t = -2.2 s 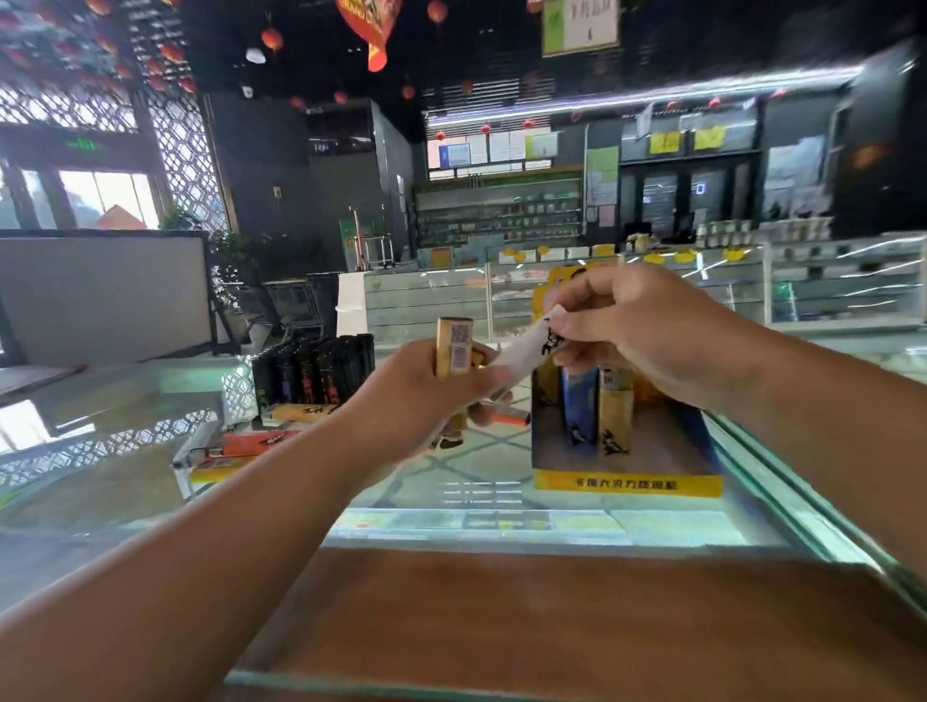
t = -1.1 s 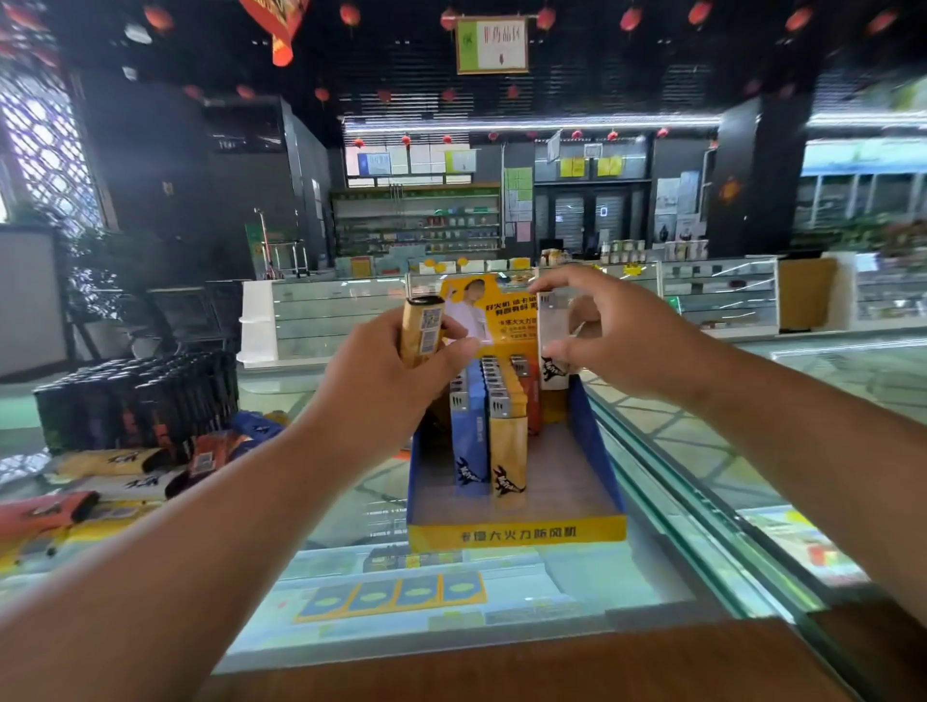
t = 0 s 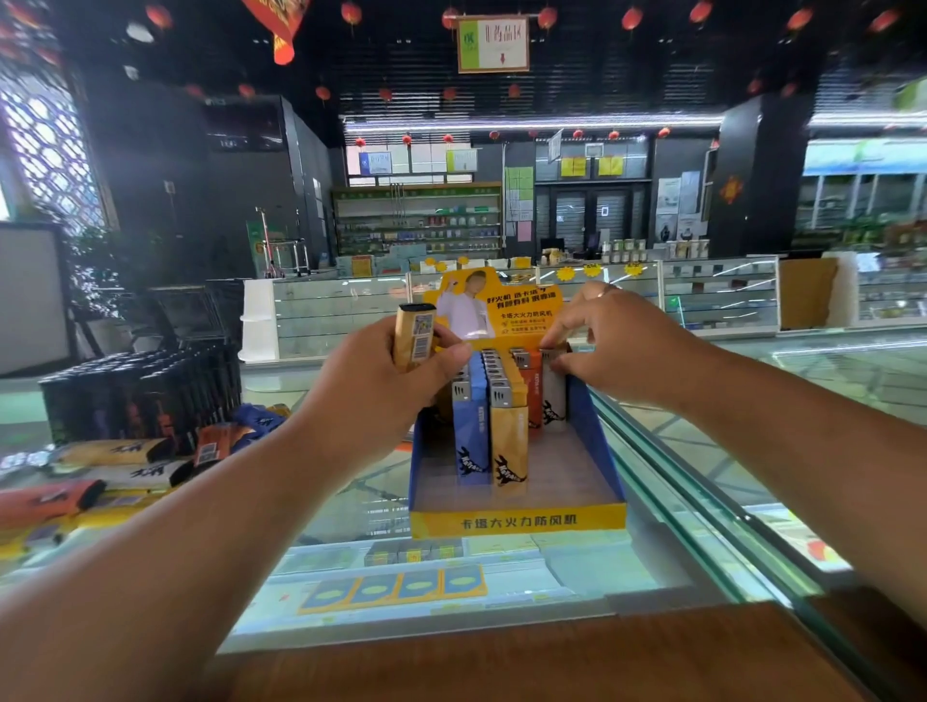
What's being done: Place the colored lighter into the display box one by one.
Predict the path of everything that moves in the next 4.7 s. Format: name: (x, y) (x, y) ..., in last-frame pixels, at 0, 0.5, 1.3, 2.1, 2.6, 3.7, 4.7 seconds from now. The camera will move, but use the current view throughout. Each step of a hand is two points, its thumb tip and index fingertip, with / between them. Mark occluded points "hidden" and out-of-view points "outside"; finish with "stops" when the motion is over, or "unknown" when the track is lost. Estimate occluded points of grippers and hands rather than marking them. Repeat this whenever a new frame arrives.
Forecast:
gold lighter: (414, 342) (375, 318) (376, 314) (411, 336) (399, 328) (367, 361) (395, 327)
yellow lighter: hidden (410, 357) (434, 310) (480, 307) (488, 320) (435, 390) (424, 401)
left hand: (465, 343)/(460, 357) (422, 272)/(460, 306) (410, 253)/(468, 243) (462, 329)/(431, 377) (442, 309)/(431, 365) (398, 356)/(403, 394) (429, 336)/(400, 377)
right hand: (550, 357)/(535, 349) (464, 347)/(471, 351) (464, 348)/(477, 348) (516, 289)/(504, 270) (523, 282)/(514, 256) (421, 364)/(422, 344) (408, 316)/(410, 311)

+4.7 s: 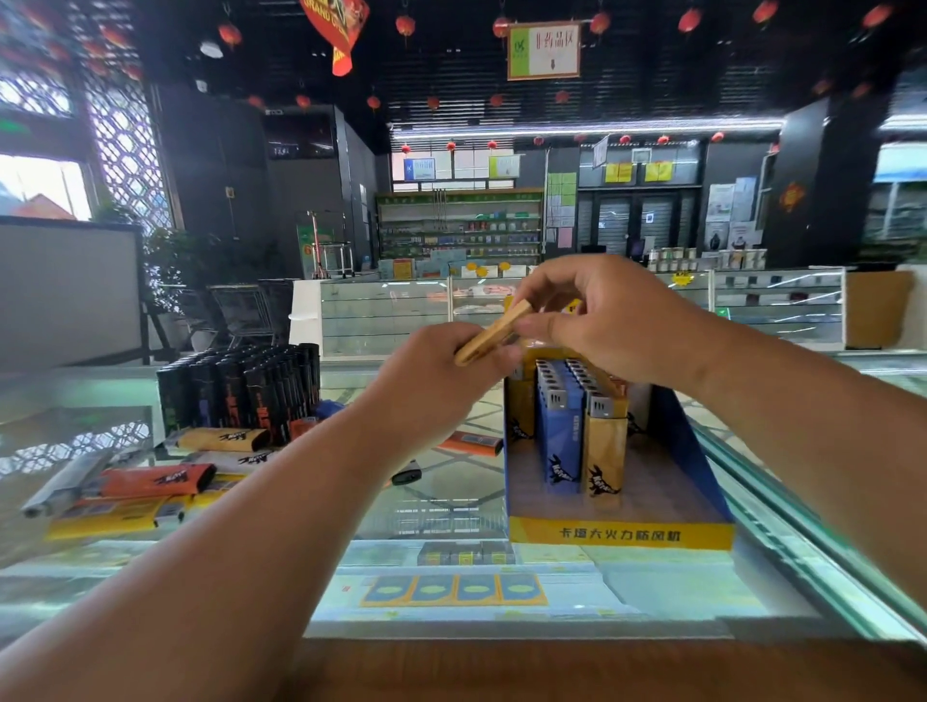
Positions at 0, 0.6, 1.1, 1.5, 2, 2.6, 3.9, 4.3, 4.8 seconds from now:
gold lighter: (492, 333) (535, 331) (547, 313) (602, 359) (622, 414) (614, 446) (610, 451) stops
left hand: (524, 343)/(495, 382) (515, 313)/(520, 333) (541, 325)/(545, 327) (546, 378)/(556, 382) (560, 391)/(566, 391) (560, 390)/(565, 387) (531, 407)/(541, 375) (346, 490)/(348, 416) (130, 535)/(133, 443)
right hand: (507, 323)/(508, 318) (539, 348)/(540, 332) (540, 323)/(557, 321) (589, 344)/(592, 362) (602, 416)/(601, 352) (593, 441)/(592, 388) (571, 452)/(569, 371) (416, 491)/(422, 387) (184, 523)/(223, 419)

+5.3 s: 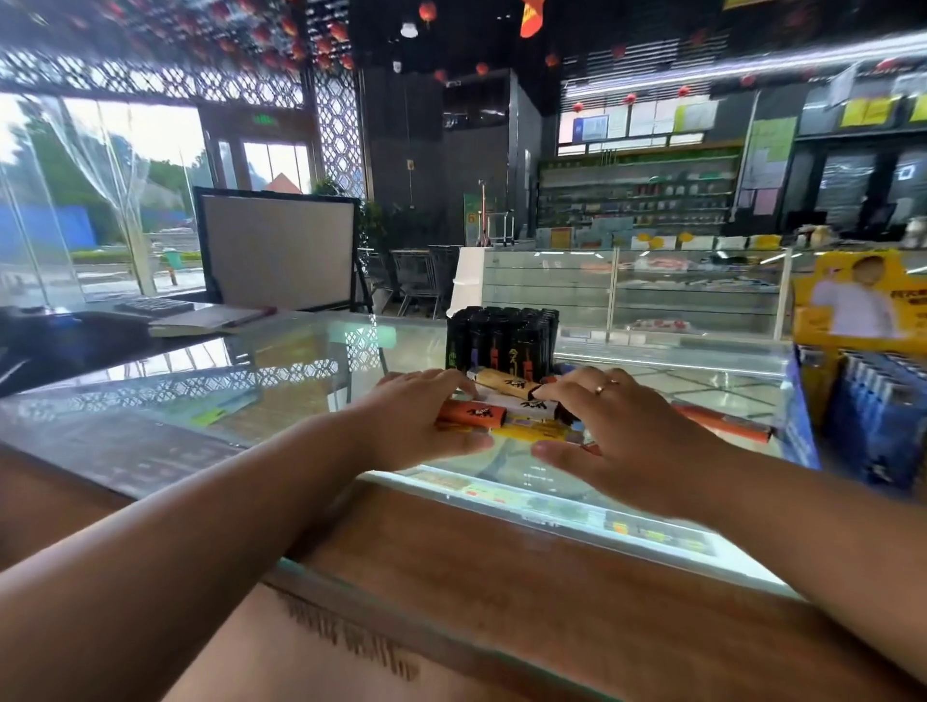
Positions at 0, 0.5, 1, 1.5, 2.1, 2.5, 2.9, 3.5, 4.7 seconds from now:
yellow lighter: (449, 428) (462, 427) (509, 421) (560, 376) (772, 346) (920, 274) (843, 347) (820, 391) (824, 393)
orange lighter: (471, 414) (468, 406) (498, 364) (520, 311) (693, 280) (735, 283) (725, 327) (745, 334) (873, 309)
orange lighter: hidden hidden (509, 378) (539, 332) (711, 306) (749, 303) (740, 346) (756, 354) (773, 338)
left hand: (495, 437)/(484, 396) (488, 432)/(459, 425) (538, 378)/(502, 403) (579, 322)/(574, 371) (773, 276)/(728, 336) (806, 273)/(772, 327) (789, 325)/(763, 371) (804, 338)/(784, 384) (831, 331)/(813, 361)
right hand: (529, 441)/(525, 378) (547, 426)/(543, 381) (567, 411)/(557, 378) (565, 401)/(568, 420) (748, 343)/(763, 330) (895, 274)/(905, 205) (821, 320)/(830, 290) (798, 356)/(804, 351) (892, 293)/(897, 286)

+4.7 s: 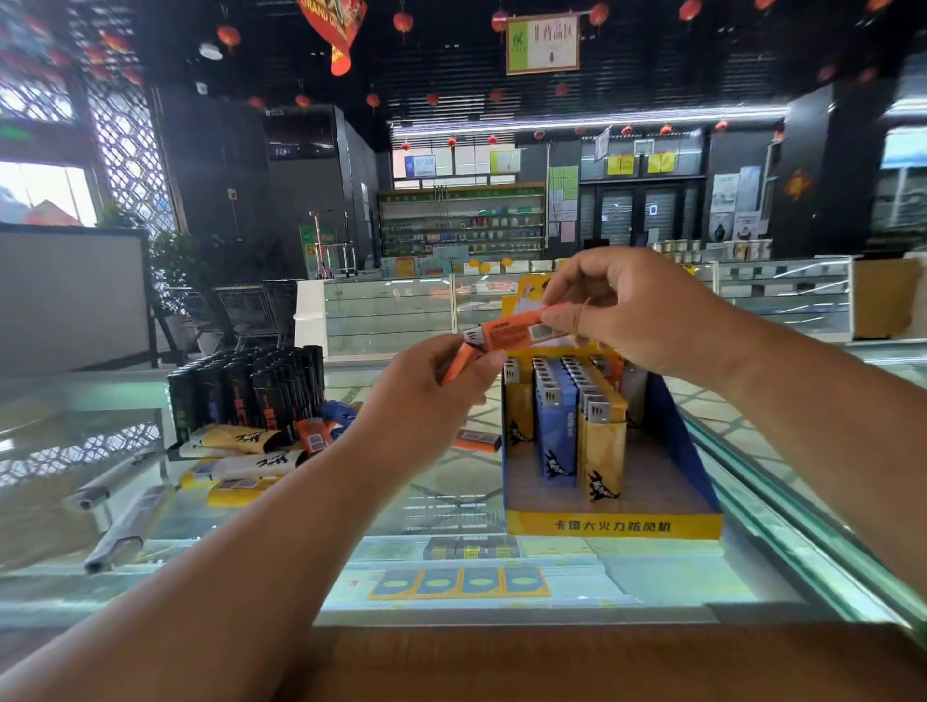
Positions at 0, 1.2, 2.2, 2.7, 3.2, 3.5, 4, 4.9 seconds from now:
orange lighter: (517, 330) (641, 317) (623, 373) (623, 399) stops
orange lighter: (461, 362) (515, 397) (506, 396) (507, 397) (489, 361) (507, 365) (532, 357) (650, 326)
left hand: (501, 351)/(495, 380) (552, 389)/(568, 374) (549, 393)/(561, 380) (549, 394)/(563, 381) (526, 343)/(535, 363) (534, 329)/(551, 329) (549, 355)/(544, 345) (567, 419)/(565, 370)
right hand: (537, 313)/(541, 307) (602, 333)/(604, 323) (600, 376)/(595, 331) (600, 387)/(593, 352) (612, 342)/(580, 322) (553, 374)/(545, 344) (565, 359)/(568, 356) (659, 301)/(670, 279)

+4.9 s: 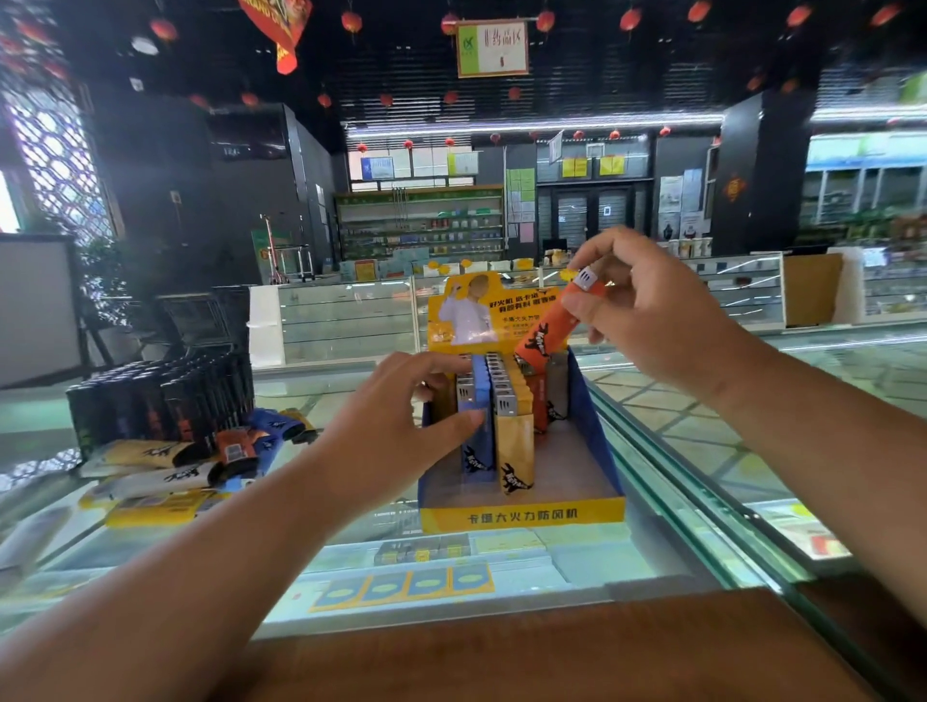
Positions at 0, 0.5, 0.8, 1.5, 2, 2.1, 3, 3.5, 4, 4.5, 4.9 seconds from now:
orange lighter: (558, 318) (543, 389) (537, 400) hidden hidden hidden hidden hidden hidden hidden (541, 398)
white lighter: (165, 479) (165, 479) (165, 479) (165, 479) (165, 479) (165, 479) (165, 479) (168, 487) (173, 425) (367, 324) (494, 295)
gold lighter: (149, 454) (149, 454) (149, 454) (149, 454) (149, 454) (149, 454) (167, 471) (173, 463) (196, 396) (308, 344) (405, 295)
left hand: (481, 413)/(479, 365) (480, 419)/(477, 365) (479, 421)/(476, 368) (358, 411)/(354, 352) (58, 548)/(32, 452) (46, 552)/(22, 455) (156, 493)/(198, 451) (129, 491)/(167, 474) (213, 429)/(205, 423) (353, 370)/(353, 366) (446, 310)/(459, 307)
right hand: (565, 295)/(572, 273) (531, 374)/(523, 345) (526, 388)/(508, 358) (407, 350)/(416, 305) (152, 494)/(179, 407) (134, 512)/(162, 425) (119, 520)/(168, 448) (156, 489)/(190, 428) (166, 433)/(154, 403) (388, 297)/(394, 300) (499, 299)/(496, 291)

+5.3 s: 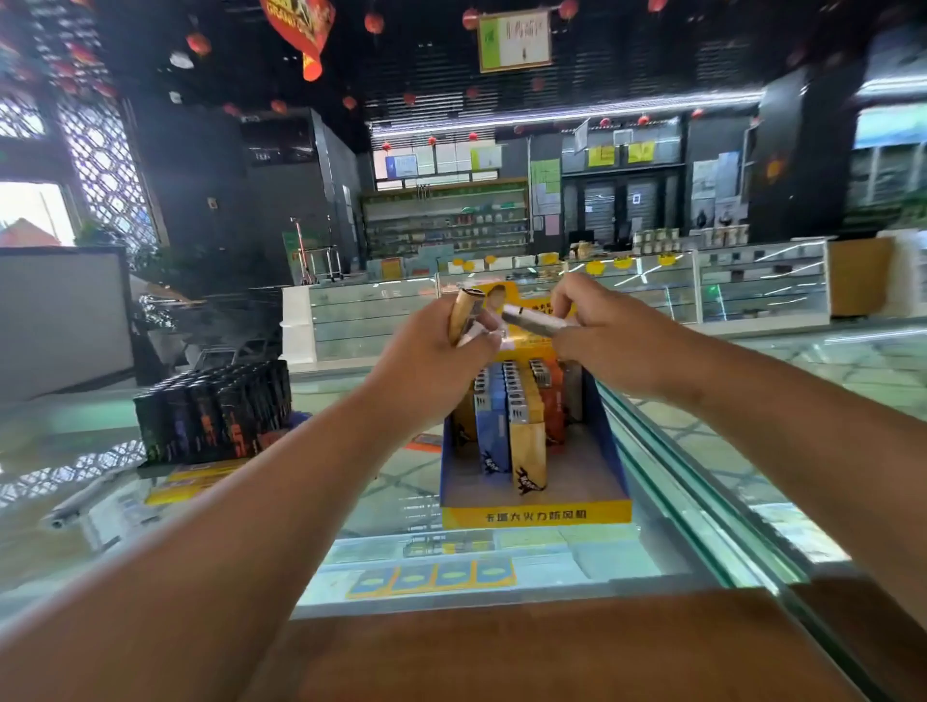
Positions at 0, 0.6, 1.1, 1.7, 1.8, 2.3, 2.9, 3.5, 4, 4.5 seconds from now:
white lighter: (540, 321) (567, 338) (569, 379) (567, 400) (568, 409) (568, 409) (568, 409) (568, 409) (568, 409) hidden
white lighter: (474, 333) (478, 361) (477, 360) (465, 342) (452, 320) (475, 347) (524, 305) (557, 344) (574, 351) (572, 389)
gold lighter: (463, 314) (479, 338) (478, 337) (461, 320) (439, 305) (431, 283) (460, 297) (460, 335) (466, 351) (468, 358)
left hand: (497, 330)/(500, 333) (502, 351)/(503, 348) (501, 350)/(502, 344) (497, 324)/(498, 328) (480, 295)/(488, 306) (476, 261)/(495, 276) (500, 280)/(522, 269) (486, 327)/(507, 337) (486, 346)/(507, 361) (488, 352)/(509, 368)
right hand: (550, 333)/(551, 325) (548, 324)/(554, 323) (551, 364)/(551, 335) (562, 364)/(553, 352) (551, 353)/(548, 346) (461, 385)/(478, 392) (523, 339)/(562, 336) (542, 348)/(552, 309) (556, 342)/(553, 304) (551, 370)/(558, 347)

